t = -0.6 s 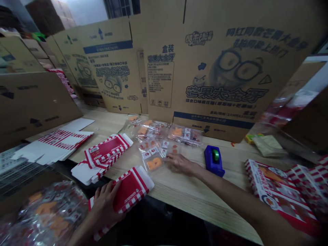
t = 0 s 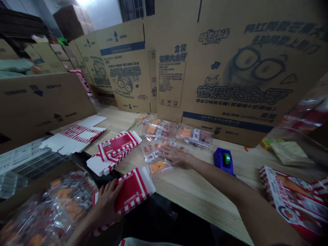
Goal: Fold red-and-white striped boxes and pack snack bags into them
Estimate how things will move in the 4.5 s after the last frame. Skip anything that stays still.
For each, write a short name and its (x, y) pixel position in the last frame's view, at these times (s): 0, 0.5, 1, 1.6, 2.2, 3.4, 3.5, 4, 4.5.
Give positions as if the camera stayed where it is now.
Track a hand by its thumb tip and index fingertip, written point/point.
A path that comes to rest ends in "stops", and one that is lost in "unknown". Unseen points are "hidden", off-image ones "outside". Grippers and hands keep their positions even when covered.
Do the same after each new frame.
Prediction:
red-and-white striped box: (127, 193) (137, 187) (155, 182) (159, 185) (167, 184) (185, 237) (185, 238) (185, 232) (186, 233)
clear snack bag: (158, 159) (164, 141) (198, 188) (193, 184) hidden hidden hidden hidden hidden
left hand: (119, 210)/(124, 181) (129, 206)/(134, 176) (152, 198)/(157, 171) (154, 207)/(162, 175) (170, 205)/(158, 171) (176, 196)/(175, 200) (176, 195)/(176, 200) (175, 192)/(176, 196) (179, 200)/(182, 194)
right hand: (168, 160)/(157, 155) (181, 144)/(175, 135) (187, 174)/(179, 168) (211, 184)/(211, 176) (189, 192)/(200, 195) (199, 200)/(194, 200) (197, 200)/(194, 199) (197, 194)/(198, 199) (198, 203)/(199, 200)

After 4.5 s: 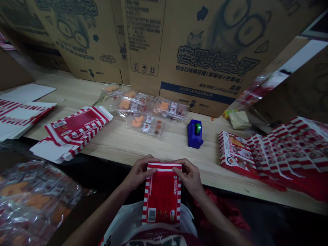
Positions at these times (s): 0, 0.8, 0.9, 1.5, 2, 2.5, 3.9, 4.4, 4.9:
red-and-white striped box: (162, 193) (165, 194) (165, 194) (164, 195) (171, 200) (170, 201) (246, 149) (242, 148) (242, 148)
red-and-white striped box: (78, 124) (78, 124) (78, 124) (78, 124) (78, 124) (78, 124) hidden (117, 148) (107, 166)
left hand: (157, 169)/(159, 164) (160, 166)/(157, 168) (160, 165)/(157, 168) (161, 166)/(158, 167) (170, 168)/(168, 169) (169, 171)/(168, 172) unknown
right hand: (174, 168)/(175, 166) (201, 136)/(201, 138) (200, 135)/(199, 138) (198, 148)/(197, 151) (172, 175)/(176, 169) (173, 175)/(176, 171) (250, 162)/(250, 156) (174, 133)/(173, 132) (145, 123)/(146, 117)

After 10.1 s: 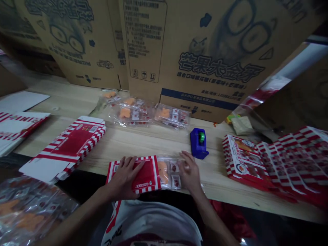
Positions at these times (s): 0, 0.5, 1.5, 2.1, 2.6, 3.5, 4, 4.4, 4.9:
red-and-white striped box: (135, 175) (142, 177) (163, 202) (164, 205) (164, 202) (167, 203) (166, 201) (168, 203) (172, 209)
left hand: (136, 190)/(145, 163) (141, 191)/(151, 164) (158, 177)/(156, 175) (158, 174)/(159, 174) (160, 170)/(158, 171) (163, 170)/(161, 173) (163, 169)/(160, 170) (168, 171)/(165, 170) (174, 175)/(172, 175)
right hand: (175, 162)/(173, 156) (166, 175)/(164, 166) (177, 174)/(177, 178) (178, 173)/(173, 174) (176, 169)/(177, 172) (207, 152)/(207, 151) (208, 152)/(205, 153) (206, 160)/(203, 162) (178, 181)/(182, 179)

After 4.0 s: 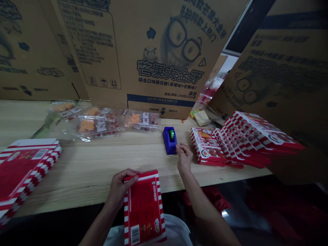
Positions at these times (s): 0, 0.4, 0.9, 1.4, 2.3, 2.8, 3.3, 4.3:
red-and-white striped box: (145, 208) (146, 210) (150, 214) (148, 213) (175, 160) (211, 140) stops
red-and-white striped box: (18, 171) (18, 171) (18, 171) (18, 171) hidden hidden hidden (136, 199)
left hand: (138, 177)/(135, 178) (143, 176)/(141, 176) (148, 179)/(147, 179) (147, 180)/(145, 180) unknown
right hand: (177, 147)/(176, 148) (177, 155)/(176, 157) (152, 183)/(157, 179) (150, 184)/(154, 178) (201, 160)/(201, 156) (219, 150)/(218, 148) (182, 159)/(183, 152) (152, 178)/(148, 173)

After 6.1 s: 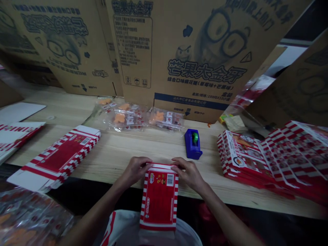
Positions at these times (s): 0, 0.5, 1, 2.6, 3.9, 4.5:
red-and-white striped box: (160, 197) (160, 197) (161, 201) (134, 192) (129, 192) (129, 174)
left hand: (152, 164)/(154, 165) (154, 165)/(152, 169) (151, 172)/(153, 172) (154, 160)/(154, 157) (140, 164)/(144, 160) (120, 176)/(124, 158)
right hand: (172, 167)/(170, 164) (173, 167)/(174, 171) (173, 173)/(173, 174) (201, 160)/(199, 163) (152, 170)/(151, 171) (160, 124)/(159, 112)

